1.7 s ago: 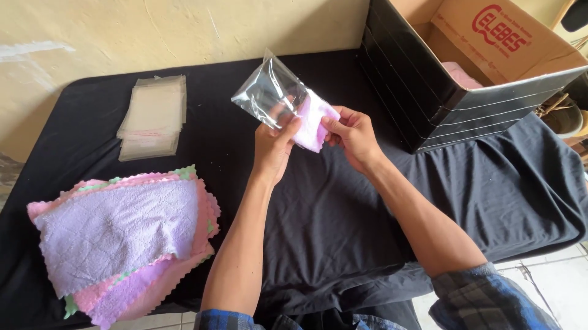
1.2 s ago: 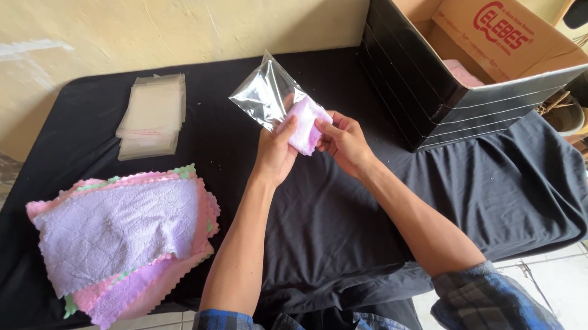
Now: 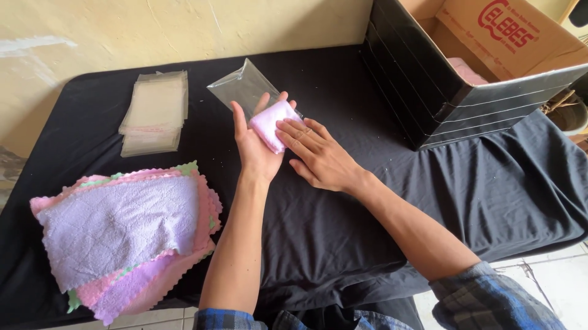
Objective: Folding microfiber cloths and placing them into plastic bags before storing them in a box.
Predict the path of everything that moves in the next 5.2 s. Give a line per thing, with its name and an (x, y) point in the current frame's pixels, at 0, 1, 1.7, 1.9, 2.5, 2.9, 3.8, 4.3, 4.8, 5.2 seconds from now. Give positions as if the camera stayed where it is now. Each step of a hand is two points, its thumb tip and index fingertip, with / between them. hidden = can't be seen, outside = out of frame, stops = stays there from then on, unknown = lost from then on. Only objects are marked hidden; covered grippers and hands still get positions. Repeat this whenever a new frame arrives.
folded pink microfiber cloth: (275, 125) (278, 120) (278, 122) (279, 120) (275, 129) (278, 130) (277, 140) (281, 138) (280, 140) (283, 127)
clear plastic bag: (254, 101) (261, 101) (263, 103) (264, 103) (259, 116) (262, 120) (261, 134) (262, 135) (262, 134) (263, 114)
left hand: (229, 102)/(267, 91) (244, 105)/(267, 85) (234, 107)/(278, 86) (236, 105)/(280, 85) (209, 101)/(231, 74) (206, 95)/(233, 91) (230, 104)/(233, 101) (231, 108)/(236, 103) (223, 100)/(228, 99) (223, 103)/(256, 85)
right hand: (290, 161)/(278, 135) (290, 160)/(278, 126) (287, 164)/(275, 126) (289, 162)/(275, 124) (286, 168)/(270, 131) (289, 170)/(268, 138) (289, 180)/(264, 153) (292, 180)/(267, 153) (290, 181)/(266, 154) (293, 174)/(275, 131)

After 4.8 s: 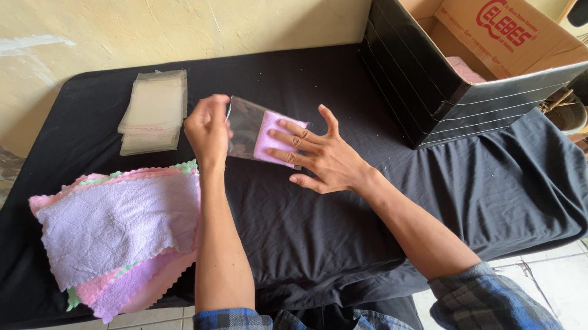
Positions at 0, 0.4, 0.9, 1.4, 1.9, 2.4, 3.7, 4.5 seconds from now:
folded pink microfiber cloth: (280, 139) (283, 127) (280, 129) (284, 127) (283, 129) (279, 126) (280, 119) (281, 117)
clear plastic bag: (262, 134) (263, 114) (263, 117) (272, 115) (272, 115) (270, 117) (279, 117) (282, 119)
left hand: (223, 99)/(228, 99) (224, 102)/(256, 84) (225, 107)/(270, 76) (229, 110)/(262, 80) (237, 107)/(267, 81) (237, 113)/(262, 84) (256, 106)/(287, 87) (263, 111)/(291, 92)
right hand: (291, 180)/(266, 153) (293, 173)/(275, 130) (289, 172)/(271, 132) (289, 162)/(277, 122) (286, 169)/(274, 128) (288, 165)/(274, 125) stops

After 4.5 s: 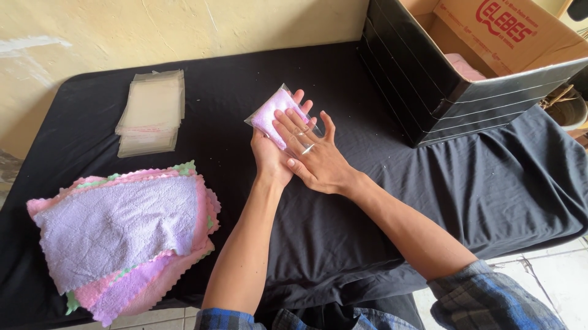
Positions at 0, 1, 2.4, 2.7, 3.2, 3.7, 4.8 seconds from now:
folded pink microfiber cloth: (278, 116) (282, 122) (298, 108) (311, 123) (313, 126) (320, 128) (318, 137)
clear plastic bag: (279, 118) (286, 125) (310, 90) (317, 102) (315, 104) (319, 107) (318, 136)
left hand: (260, 111)/(288, 91) (247, 102)/(261, 108) (290, 117)/(285, 105) (303, 119)/(299, 104) (300, 117)/(300, 115) (303, 116)/(300, 109) (295, 118)/(304, 116)
right hand: (288, 162)/(272, 125) (293, 164)/(272, 135) (315, 114)/(314, 94) (316, 113)/(317, 115) (324, 106)/(324, 116) (329, 102)/(328, 114) (336, 113)/(328, 112)

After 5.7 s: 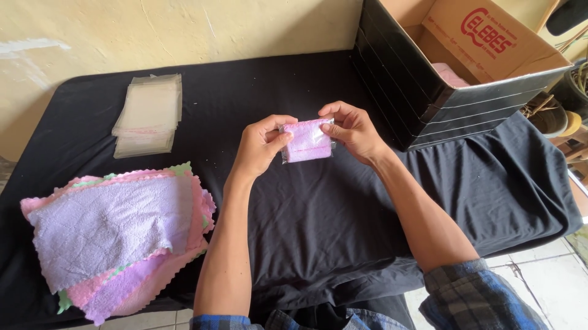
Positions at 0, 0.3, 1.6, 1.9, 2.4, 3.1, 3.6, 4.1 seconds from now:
folded pink microfiber cloth: (307, 141) (307, 141) (306, 129) (302, 139) (309, 137) (293, 121) (295, 132) (351, 81)
clear plastic bag: (307, 141) (307, 141) (306, 129) (302, 139) (309, 137) (294, 121) (295, 131) (351, 81)
left hand: (292, 135)/(296, 120) (299, 141)/(293, 117) (293, 123)/(288, 123) (297, 121)/(292, 133) (303, 120)/(301, 132) (266, 106)/(267, 107) (286, 117)/(283, 132) (276, 124)/(280, 134)
right hand: (319, 127)/(319, 114) (317, 127)/(319, 114) (311, 124)/(313, 112) (308, 128)/(307, 115) (320, 117)/(318, 110) (311, 126)/(300, 121) (301, 135)/(299, 130) (367, 78)/(383, 44)

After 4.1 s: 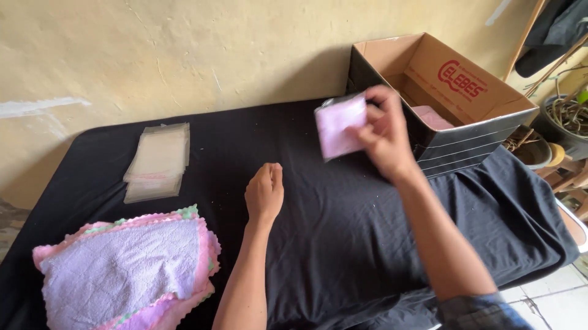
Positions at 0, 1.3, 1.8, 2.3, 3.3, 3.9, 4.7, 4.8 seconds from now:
folded pink microfiber cloth: (341, 126) hidden hidden hidden (421, 112) stops
clear plastic bag: (341, 126) hidden hidden hidden (421, 112) stops
left hand: (275, 165)/(279, 174) (288, 177)/(287, 178) (288, 178)/(288, 178) (268, 170)/(273, 169) (271, 179)/(271, 180) stops
right hand: (355, 124)/(365, 95) (410, 128)/(405, 121) (433, 103)/(422, 114) (383, 82)/(376, 76) (309, 171)/(300, 168) (309, 171)/(300, 168) (175, 280)/(174, 271) (167, 297)/(167, 281)

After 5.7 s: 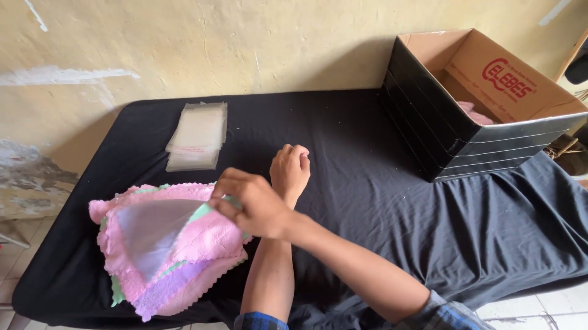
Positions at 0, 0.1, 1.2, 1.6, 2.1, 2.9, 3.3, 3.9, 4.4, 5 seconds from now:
lavender and mint green microfiber cloth: (164, 229) (190, 218) (379, 169) (381, 177) (338, 136) (337, 183) stops
left hand: (302, 157)/(305, 157) (300, 153)/(302, 153) (368, 147)/(366, 131) (311, 168)/(311, 168) (292, 147)/(296, 145) (315, 179)/(317, 175) (312, 181)/(310, 159) stops
right hand: (213, 202)/(212, 204) (231, 185)/(227, 188) (367, 125)/(367, 129) (428, 133)/(417, 131) (391, 142)/(388, 137) (335, 180)/(329, 166) (313, 177)/(313, 160) (312, 179)/(314, 161) (332, 180)/(333, 160) (352, 180)/(352, 160)

